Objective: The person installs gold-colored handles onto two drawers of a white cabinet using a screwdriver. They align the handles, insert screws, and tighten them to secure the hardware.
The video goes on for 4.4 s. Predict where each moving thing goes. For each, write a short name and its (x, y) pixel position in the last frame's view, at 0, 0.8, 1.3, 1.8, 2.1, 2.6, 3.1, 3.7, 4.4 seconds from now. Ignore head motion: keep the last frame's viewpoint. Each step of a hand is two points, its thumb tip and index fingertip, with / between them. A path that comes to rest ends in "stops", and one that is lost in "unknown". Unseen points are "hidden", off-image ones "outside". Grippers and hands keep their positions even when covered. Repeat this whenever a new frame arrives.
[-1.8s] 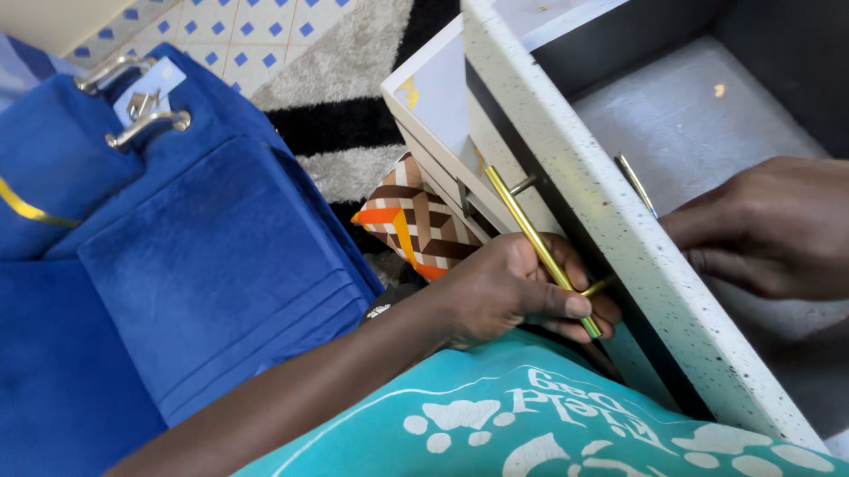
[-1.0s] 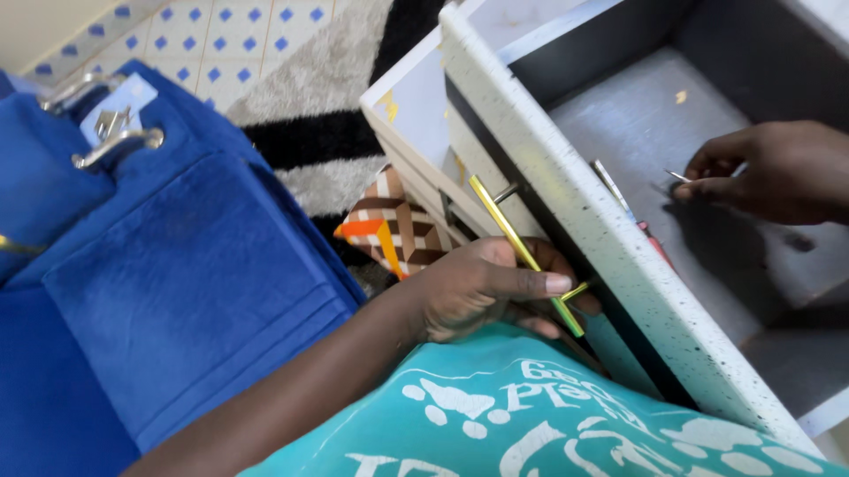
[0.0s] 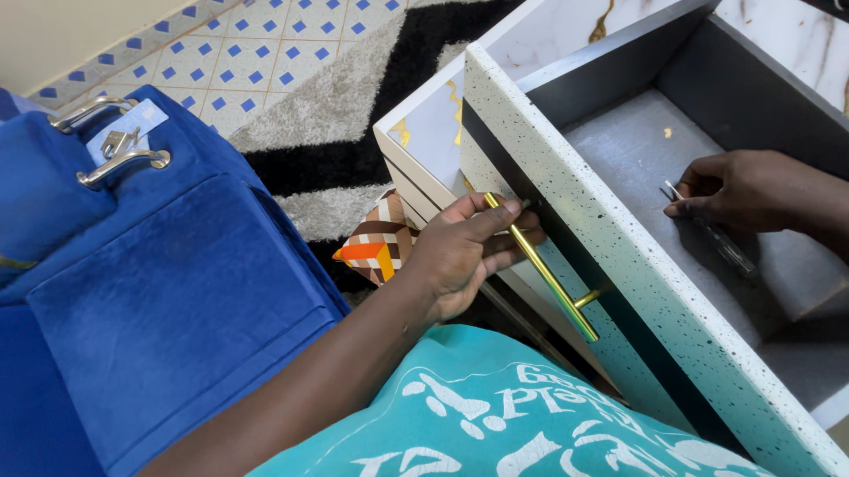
gray drawer with speckled white front: (677, 225) (677, 225) (677, 225) (677, 225) (677, 225) (692, 222) (663, 179) (693, 177) (694, 182)
gold bar handle with posts: (541, 266) (542, 270) (525, 260) (571, 291) (571, 291) (587, 294) (594, 284) (586, 287) (586, 282)
red-handled screwdriver: hidden hidden (649, 227) (730, 162) (768, 164) outside (832, 161) outside outside
clear tester screwdriver: (712, 232) (789, 226) stops
left hand: (513, 204)/(520, 202) (523, 231)/(541, 235) (564, 286)/(565, 292) (570, 328)/(650, 176) (580, 310)/(653, 191) (590, 308)/(651, 202) (602, 308)/(655, 192) (580, 303)/(644, 197) (576, 311)/(644, 202)
right hand: (672, 214)/(698, 206) (704, 191)/(704, 177) (655, 253)/(671, 246) (723, 202)/(708, 191) (720, 190)/(702, 189) outside/(808, 160) (659, 262)/(645, 249) (663, 274)/(646, 267) (647, 280)/(632, 265)

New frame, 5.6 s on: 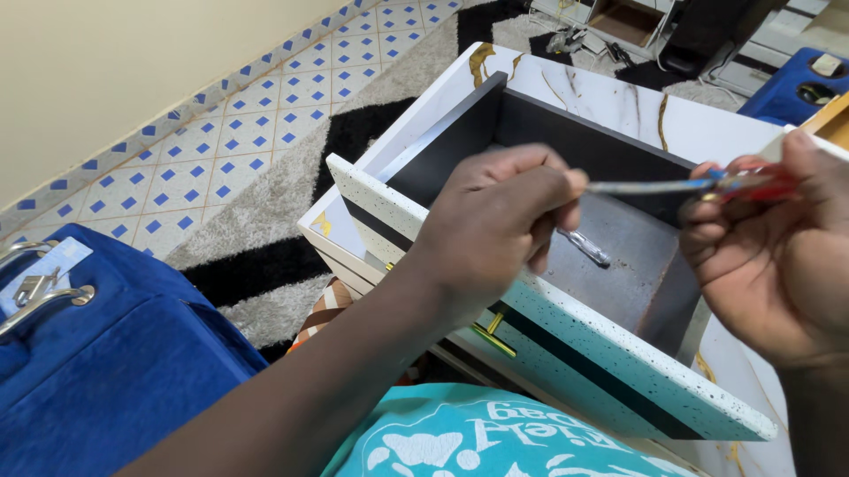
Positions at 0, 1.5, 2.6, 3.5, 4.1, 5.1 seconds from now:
gray drawer with speckled white front: (584, 258) (544, 240) (570, 296) (579, 214) (579, 250) (580, 262)
gold bar handle with posts: (480, 333) hidden hidden (461, 158) (458, 195) (457, 189)
red-handled screwdriver: (710, 186) (792, 294) (605, 281) (529, 300) (536, 259) (533, 273)
left hand: (565, 168)/(561, 207) (460, 187)/(444, 161) (388, 138)/(401, 140) (450, 122)/(476, 158) (474, 143)/(507, 171) (474, 135)/(505, 175)
right hand: (818, 149)/(747, 185) (749, 269)/(756, 292) (639, 286)/(624, 290) (512, 313)/(526, 326) (541, 280)/(529, 248) (533, 289)/(524, 264)

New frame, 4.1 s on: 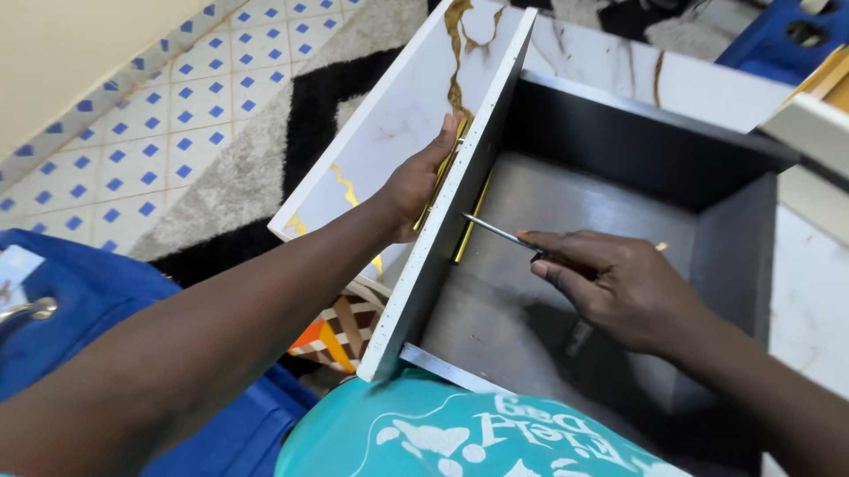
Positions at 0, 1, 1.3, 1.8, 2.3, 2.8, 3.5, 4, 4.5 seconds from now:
gray drawer with speckled white front: (577, 232) (579, 247) (574, 243) (562, 257) (570, 254) (576, 254) (576, 259) (573, 260) (573, 272)
gold bar handle with posts: (439, 179) (436, 174) (435, 171) (435, 171) (437, 178) (443, 171) (445, 175) (442, 188) (442, 197)
red-handled screwdriver: (531, 246) (528, 260) (512, 249) (539, 262) (512, 256) (539, 265) (540, 258) (525, 247) (550, 277)
left hand: (450, 117)/(491, 145) (449, 108)/(489, 150) (452, 109)/(491, 146) (453, 106)/(493, 151) (457, 115)/(494, 145) (461, 109)/(496, 150) (460, 113)/(489, 161) (469, 114)/(493, 155) (476, 117)/(503, 152)
right hand: (537, 270)/(522, 234) (529, 278)/(518, 250) (548, 287)/(507, 249) (549, 253)/(518, 266) (546, 305)/(511, 258) (548, 253)/(516, 256) (544, 293)/(526, 249) (558, 289)/(529, 249) (557, 253)/(530, 268)

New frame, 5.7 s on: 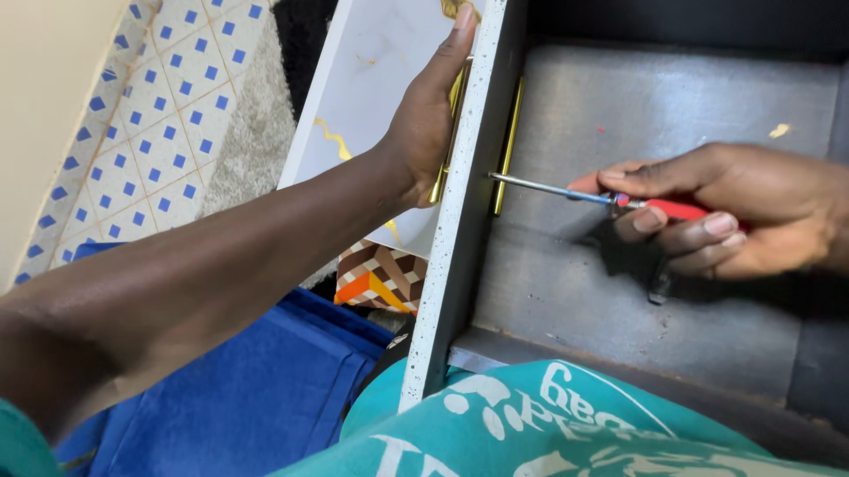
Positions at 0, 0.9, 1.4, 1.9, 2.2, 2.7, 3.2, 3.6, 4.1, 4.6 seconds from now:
gold bar handle with posts: (451, 129) (442, 141) (449, 129) (439, 136) (443, 136) (437, 135) (453, 147) (455, 126) (436, 136) (451, 122)
red-handled screwdriver: (610, 200) (564, 191) (605, 200) (558, 195) (605, 193) (562, 199) (608, 206) (604, 218) (563, 195) (603, 222)
left hand: (469, 19)/(520, 61) (463, 24)/(511, 49) (473, 28)/(523, 71) (465, 23)/(518, 50) (463, 23)/(522, 61) (461, 20)/(511, 56) (475, 46)/(521, 88) (451, 45)/(514, 94) (448, 37)/(498, 84) (457, 34)/(508, 88)
right hand: (622, 176)/(580, 198) (607, 240)/(575, 201) (629, 188)/(580, 201) (604, 238)/(573, 206) (616, 173)/(588, 197) (612, 247)/(570, 203) (622, 180)/(589, 200) (624, 244)/(602, 208) (615, 238)/(579, 198) (611, 211)/(587, 230)

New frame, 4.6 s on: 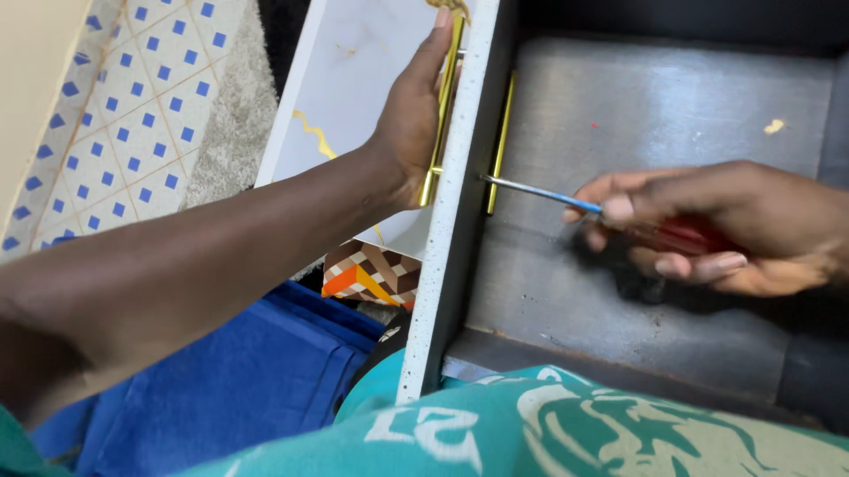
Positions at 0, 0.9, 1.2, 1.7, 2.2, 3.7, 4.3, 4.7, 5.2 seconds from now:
gray drawer with speckled white front: (637, 199) (634, 200) (640, 202) (644, 204) (649, 201) (708, 192) (692, 136) (670, 126) (683, 135)
gold bar handle with posts: (442, 110) (439, 120) (445, 118) (441, 128) (440, 118) (473, 90) (452, 96) (440, 99) (433, 96)
red-handled screwdriver: (604, 211) (606, 199) (608, 206) (596, 208) (613, 177) (621, 185) (733, 188) (663, 176) (624, 157)
left hand: (445, 14)/(501, 71) (445, 27)/(503, 70) (446, 28)/(504, 85) (447, 31)/(505, 69) (430, 21)/(501, 75) (499, 53)/(501, 68) (475, 61)/(493, 72) (417, 57)/(456, 90) (460, 144)/(488, 139)
right hand: (612, 199)/(587, 219) (632, 177)/(585, 205) (622, 226)/(600, 183) (623, 232)/(587, 196) (634, 200)/(598, 170) (611, 173)/(612, 206) (728, 230)/(731, 200) (639, 210)/(636, 189) (586, 187)/(594, 147)

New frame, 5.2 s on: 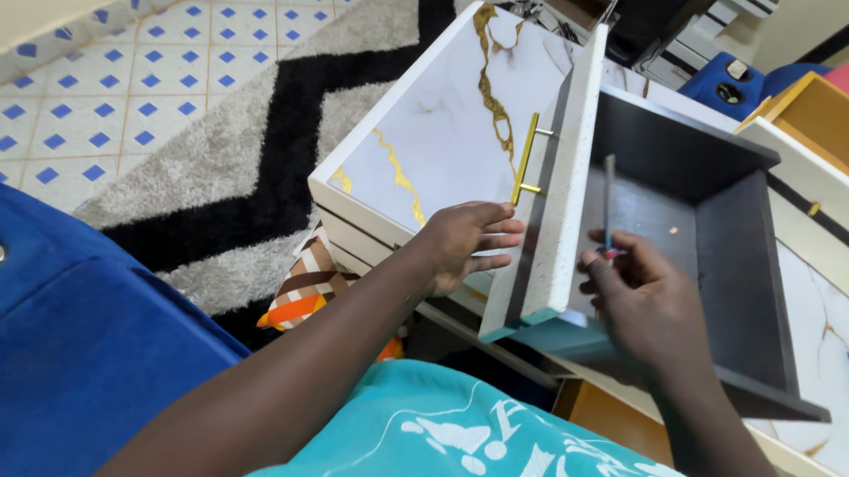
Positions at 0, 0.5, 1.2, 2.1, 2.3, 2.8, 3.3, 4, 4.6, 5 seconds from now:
gray drawer with speckled white front: (643, 238) (643, 238) (599, 252) (602, 263) (603, 265) (604, 279) (621, 280) (618, 276) (612, 283) (594, 276)
gold bar handle with posts: (525, 159) (525, 159) (464, 185) (479, 187) (480, 182) hidden hidden hidden hidden hidden
red-handled screwdriver: (609, 245) (598, 257) (647, 218) (590, 161) (615, 172) (590, 196) (593, 196) (598, 197) (601, 194) (596, 182)
left hand: (503, 207)/(511, 217) (506, 217)/(510, 231) (499, 134)/(509, 148) (501, 142)/(507, 150) (504, 145)/(508, 151) (520, 90)/(526, 136) (558, 94)/(558, 129) (563, 94)/(539, 108) (552, 99)/(523, 107) (521, 67)/(550, 107)
right hand: (586, 256)/(587, 238) (582, 267)/(588, 256) (634, 227)/(630, 230) (585, 169)/(582, 165) (613, 190)/(612, 181) (592, 209)/(592, 197) (596, 211)/(595, 197) (598, 212)/(601, 199) (600, 205)/(600, 179) (598, 193)/(587, 171)

